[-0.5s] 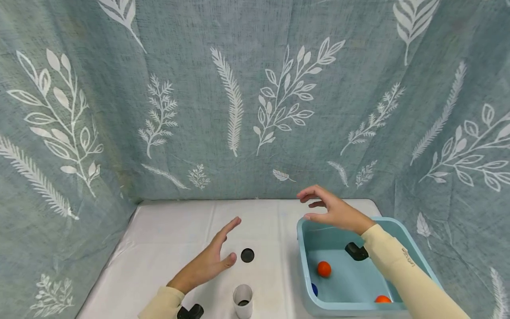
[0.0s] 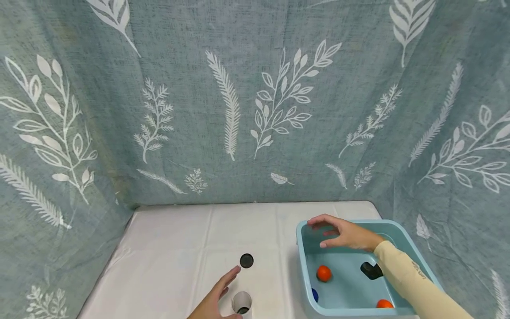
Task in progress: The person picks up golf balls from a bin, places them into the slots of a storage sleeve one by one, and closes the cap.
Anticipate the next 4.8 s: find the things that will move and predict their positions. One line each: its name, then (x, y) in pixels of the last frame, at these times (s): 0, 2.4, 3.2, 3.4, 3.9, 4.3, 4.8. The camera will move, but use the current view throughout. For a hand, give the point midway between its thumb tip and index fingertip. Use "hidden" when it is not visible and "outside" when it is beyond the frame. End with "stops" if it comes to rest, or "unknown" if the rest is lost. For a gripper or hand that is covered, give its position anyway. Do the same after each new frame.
orange golf ball: (324, 273) (317, 253) (316, 234) (307, 235) (267, 255) (252, 268) (243, 292)
clear plastic storage sleeve: (242, 305) (240, 301) (239, 286) (241, 284) (243, 283) (241, 285) (247, 284)
left hand: (232, 284) (238, 300) (237, 280) (240, 278) (242, 276) stops
right hand: (303, 231) (301, 251) (302, 232) (293, 233) (256, 251) (244, 261) (247, 262)

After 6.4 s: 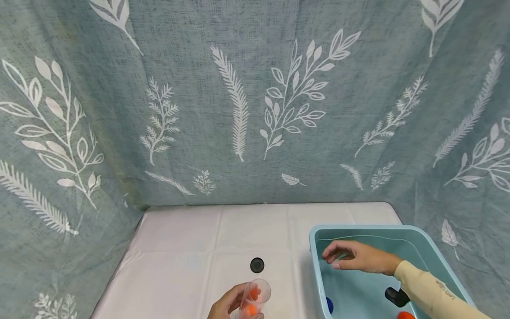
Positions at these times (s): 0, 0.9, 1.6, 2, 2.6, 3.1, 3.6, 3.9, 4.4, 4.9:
blue golf ball: (329, 306) (329, 306) (328, 302) (327, 291) (328, 276) (337, 266) (335, 258) (314, 259) (278, 276) (264, 292)
right hand: (317, 256) (312, 289) (314, 301) (312, 293) (313, 273) (322, 259) (320, 251) (303, 251) (267, 265) (253, 282)

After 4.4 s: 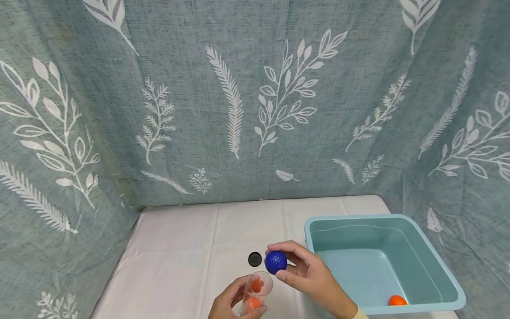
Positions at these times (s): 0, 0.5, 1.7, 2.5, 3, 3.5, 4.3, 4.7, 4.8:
blue golf ball: (276, 262) (262, 279) (254, 296) (248, 295) (248, 298) stops
left hand: (254, 285) (253, 284) (252, 288) (245, 289) stops
right hand: (265, 254) (251, 271) (275, 259) (329, 239) (342, 253) (359, 275) (369, 294) (371, 298) (371, 299)

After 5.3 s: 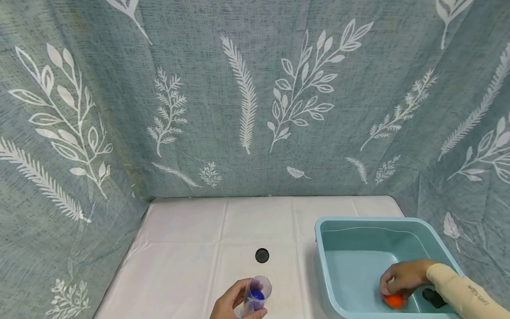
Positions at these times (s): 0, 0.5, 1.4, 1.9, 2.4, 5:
orange golf ball: (394, 299) (374, 270) (354, 249) (323, 257) (283, 273) (246, 298)
left hand: (253, 290) (257, 291) (258, 290) (260, 286) (260, 285) (241, 296)
right hand: (370, 290) (359, 271) (337, 243) (304, 250) (268, 263) (246, 258)

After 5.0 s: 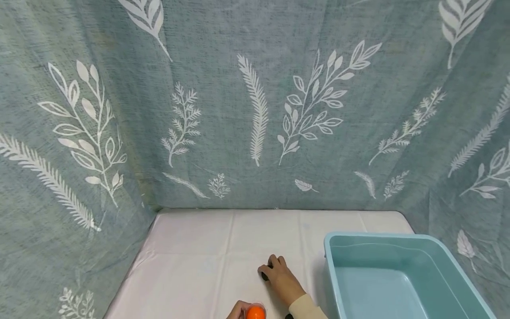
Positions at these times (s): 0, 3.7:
round black cap: (267, 272) (256, 310)
left hand: (249, 311) (246, 298)

